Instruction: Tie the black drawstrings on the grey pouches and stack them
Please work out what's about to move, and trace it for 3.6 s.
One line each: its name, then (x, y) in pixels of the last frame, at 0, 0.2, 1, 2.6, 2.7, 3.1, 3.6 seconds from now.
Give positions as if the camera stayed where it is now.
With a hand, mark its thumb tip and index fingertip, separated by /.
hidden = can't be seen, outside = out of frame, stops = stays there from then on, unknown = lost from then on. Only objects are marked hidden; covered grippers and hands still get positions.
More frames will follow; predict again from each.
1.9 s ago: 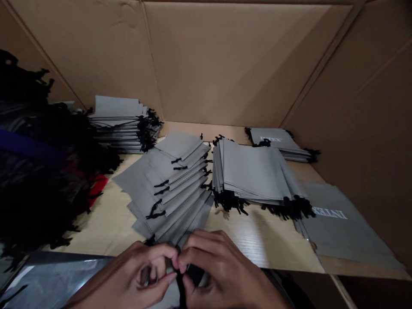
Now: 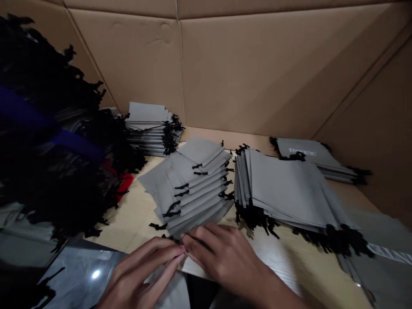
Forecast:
left hand: (174, 264)/(187, 261) (173, 255)/(181, 254) (175, 252)/(180, 241) unknown
right hand: (190, 246)/(185, 243) (189, 246)/(190, 249) (190, 254)/(198, 258) (195, 270)/(201, 276) (194, 270)/(202, 277) (183, 262)/(193, 270) (170, 248)/(164, 247)

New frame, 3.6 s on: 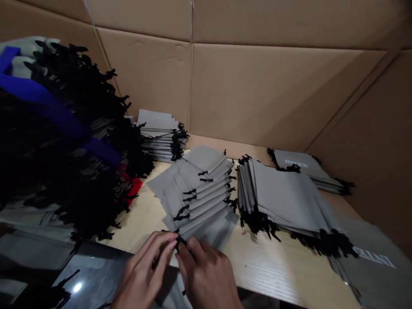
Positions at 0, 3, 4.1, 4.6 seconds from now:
right hand: (184, 251)/(178, 249) (219, 282)/(212, 276) (200, 252)/(193, 240) (187, 251)/(187, 251)

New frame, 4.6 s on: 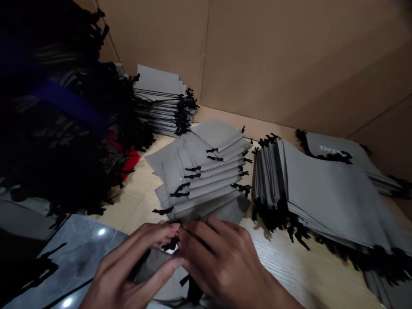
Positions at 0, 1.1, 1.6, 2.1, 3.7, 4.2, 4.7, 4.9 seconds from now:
bunch of grey drawstring pouches: (207, 176) (207, 176) (207, 176) (207, 176) (204, 172) (206, 173) (206, 182) (204, 184)
left hand: (172, 253)/(174, 235) (169, 244)/(168, 252) unknown
right hand: (182, 248)/(182, 245) (193, 246)/(189, 246) unknown

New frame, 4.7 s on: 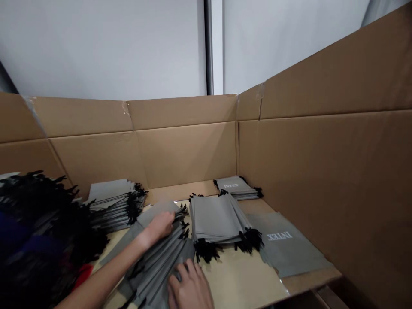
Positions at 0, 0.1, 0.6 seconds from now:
bunch of grey drawstring pouches: (162, 256) (160, 258) (159, 271)
left hand: (175, 224)/(175, 215) (170, 227)/(170, 218) (171, 245)/(171, 234)

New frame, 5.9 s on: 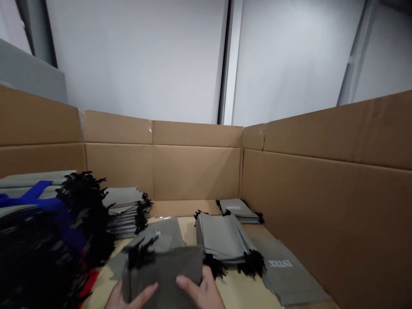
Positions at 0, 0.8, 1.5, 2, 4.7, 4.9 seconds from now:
bunch of grey drawstring pouches: (164, 276) (168, 235) (175, 271) (177, 265) hidden hidden
stack of grey INTEX pouches: (238, 209) (238, 209) (238, 209) (238, 209) (244, 201) (243, 200)
left hand: (160, 272)/(151, 266) (163, 242)/(156, 234) (167, 275)/(162, 267) (169, 268)/(162, 258) (248, 203)/(247, 200) (245, 205)/(245, 203)
right hand: (181, 268)/(179, 258) (180, 236)/(181, 229) (190, 269)/(191, 261) (194, 268)/(198, 256) (246, 207)/(246, 206) (250, 211)/(245, 208)

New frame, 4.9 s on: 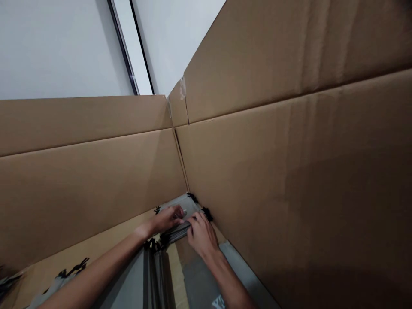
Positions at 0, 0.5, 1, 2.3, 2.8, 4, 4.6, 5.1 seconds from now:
left hand: (184, 222)/(186, 216) (183, 223)/(185, 217) (182, 218)/(183, 211) (179, 221)/(181, 214) (178, 215)/(179, 208) (182, 217)/(184, 210) (185, 219)/(186, 212) (185, 220)/(188, 212)

